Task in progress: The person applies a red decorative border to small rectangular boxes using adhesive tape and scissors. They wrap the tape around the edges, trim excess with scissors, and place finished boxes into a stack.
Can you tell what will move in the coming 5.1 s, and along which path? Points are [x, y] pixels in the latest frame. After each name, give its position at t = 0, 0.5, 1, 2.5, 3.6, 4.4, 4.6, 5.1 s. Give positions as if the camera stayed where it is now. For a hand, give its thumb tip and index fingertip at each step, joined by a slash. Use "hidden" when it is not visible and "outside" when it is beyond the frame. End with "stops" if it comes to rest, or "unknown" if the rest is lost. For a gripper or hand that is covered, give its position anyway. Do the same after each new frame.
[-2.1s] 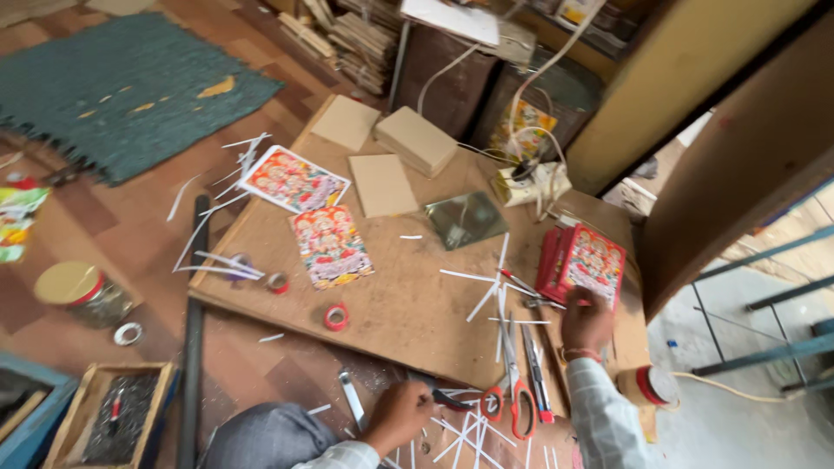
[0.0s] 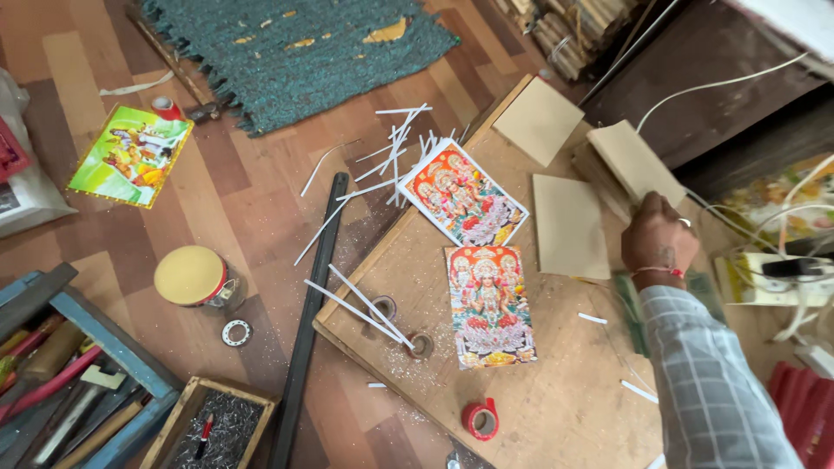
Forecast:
tan cardboard backing: [635, 164] [669, 397] [576, 453] [561, 458] hidden hidden hidden hidden
trimmed deity picture panel: [490, 306] [490, 306] [490, 306] [547, 267] [521, 417] [521, 404] stops
left hand: outside [553, 424]/[552, 426] [531, 428]/[532, 404] [532, 257]/[535, 247] [587, 307]/[581, 305] outside [492, 436]/[484, 418] [514, 412]/[505, 390]
right hand: [639, 205]/[650, 200] [719, 450]/[716, 439] outside outside/[582, 449] outside/[543, 444] [571, 451]/[567, 417] [558, 450]/[557, 416] [549, 451]/[562, 433]

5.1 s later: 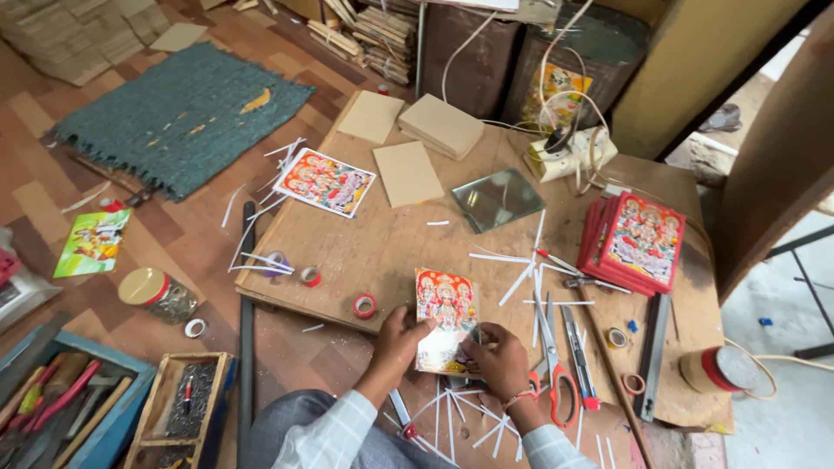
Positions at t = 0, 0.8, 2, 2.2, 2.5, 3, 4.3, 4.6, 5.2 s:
trimmed deity picture panel: [447, 319] [478, 300] [475, 313] [472, 308] [452, 331] [456, 330] stops
orange-handled scissors: [553, 369] [553, 369] [553, 369] [553, 369] [553, 369] [553, 369] [553, 369] [558, 349] [557, 339]
left hand: [431, 325]/[424, 315] [462, 319]/[449, 274] [466, 316]/[457, 308] [462, 313]/[455, 302] [457, 315]/[458, 302] [432, 368]/[412, 333] [427, 354]/[420, 330] stops
right hand: [468, 344]/[480, 330] [476, 335]/[506, 292] [471, 328]/[491, 302] [472, 330]/[483, 317] [484, 336]/[474, 345] [473, 336]/[458, 335] [528, 379]/[531, 357] [532, 367]/[535, 360] [543, 356]/[540, 346]

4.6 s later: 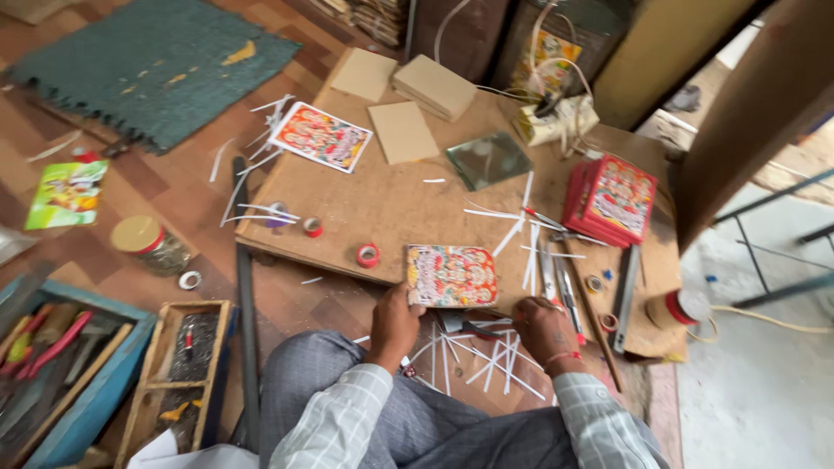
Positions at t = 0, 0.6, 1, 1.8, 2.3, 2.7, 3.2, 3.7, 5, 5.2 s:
red decorative tape roll: [367, 255] [367, 255] [367, 255] [367, 255] [367, 255] [370, 251] [444, 323] [442, 325] [499, 322] [499, 321]
left hand: [420, 307]/[412, 284] [418, 308]/[409, 284] [418, 307]/[409, 283] [418, 307]/[412, 291] [417, 298]/[397, 275] [376, 261]/[373, 253] [434, 326]/[438, 320] [443, 331]/[437, 333] [410, 318]/[400, 319] [411, 317]/[400, 318]
right hand: [516, 318]/[518, 311] [527, 308]/[523, 299] [521, 301]/[531, 286] [494, 303]/[496, 293] [490, 303]/[496, 287] [500, 305]/[505, 294] [458, 319]/[447, 311] [458, 321]/[454, 322] [497, 312]/[496, 317] [498, 311]/[497, 317]

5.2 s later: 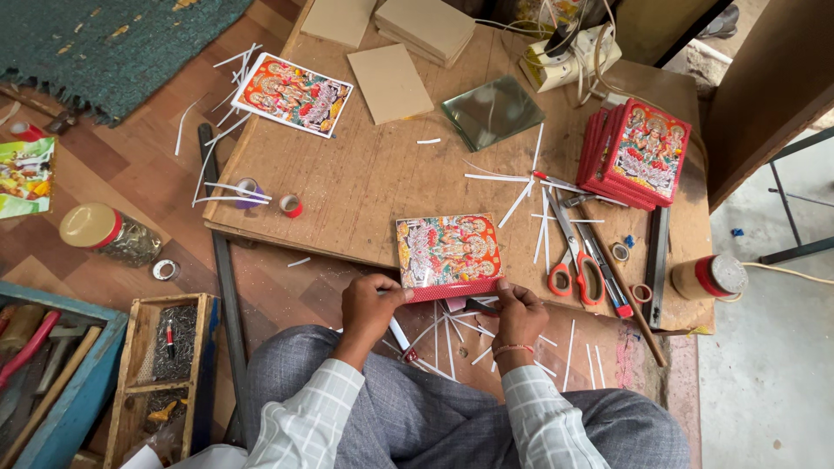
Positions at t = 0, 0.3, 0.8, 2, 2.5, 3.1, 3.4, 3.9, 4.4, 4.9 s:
left hand: [410, 292]/[398, 293] [410, 292]/[399, 293] [412, 295]/[399, 295] [410, 287]/[401, 290] [411, 288]/[404, 286] [417, 285]/[412, 289] [420, 281]/[416, 290] [421, 282]/[417, 286] [445, 280]/[434, 255] [445, 284]/[436, 259]
right hand: [504, 279]/[504, 285] [504, 279]/[504, 287] [506, 277]/[506, 287] [506, 278]/[506, 287] [505, 275]/[513, 285] [506, 277]/[512, 270] [437, 315]/[424, 284] [498, 302]/[497, 270] [488, 279]/[490, 274] [487, 278]/[488, 253]

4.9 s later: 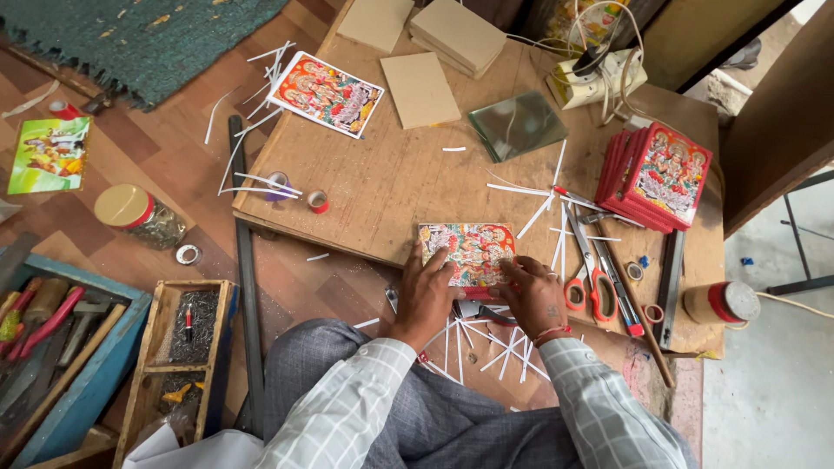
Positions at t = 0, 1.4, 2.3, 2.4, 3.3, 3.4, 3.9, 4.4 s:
trimmed deity picture panel: [468, 257] [466, 255] hidden hidden hidden [518, 282] [507, 265] [505, 262]

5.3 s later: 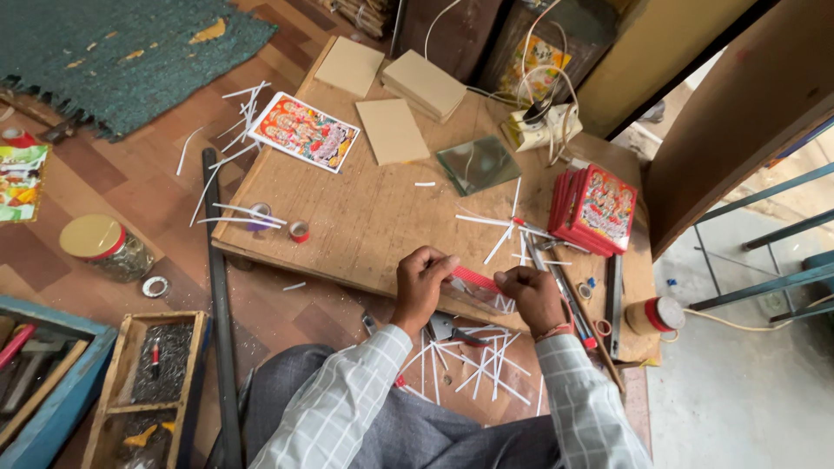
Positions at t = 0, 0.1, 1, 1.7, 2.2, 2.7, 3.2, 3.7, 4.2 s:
trimmed deity picture panel: [478, 289] [477, 289] [453, 288] [463, 288] [445, 280] [437, 277] [463, 283] [456, 282] [445, 283]
red decorative tape roll: hidden hidden [538, 312] [538, 312] [516, 302] [519, 300] [529, 300] [481, 345] [454, 344]
left hand: [454, 258]/[449, 269] [454, 259]/[450, 268] [440, 247]/[439, 248] [451, 275]/[453, 273] [516, 302]/[517, 297] [507, 294]/[502, 294] [425, 260]/[424, 255] [419, 280]/[411, 281] [421, 296]/[423, 306]
right hand: [497, 277]/[498, 286] [498, 275]/[499, 285] [472, 288]/[474, 277] [474, 287]/[478, 273] [530, 292]/[520, 289] [513, 287]/[521, 279] [510, 286]/[517, 271] [486, 298]/[482, 294] [464, 303]/[457, 302]

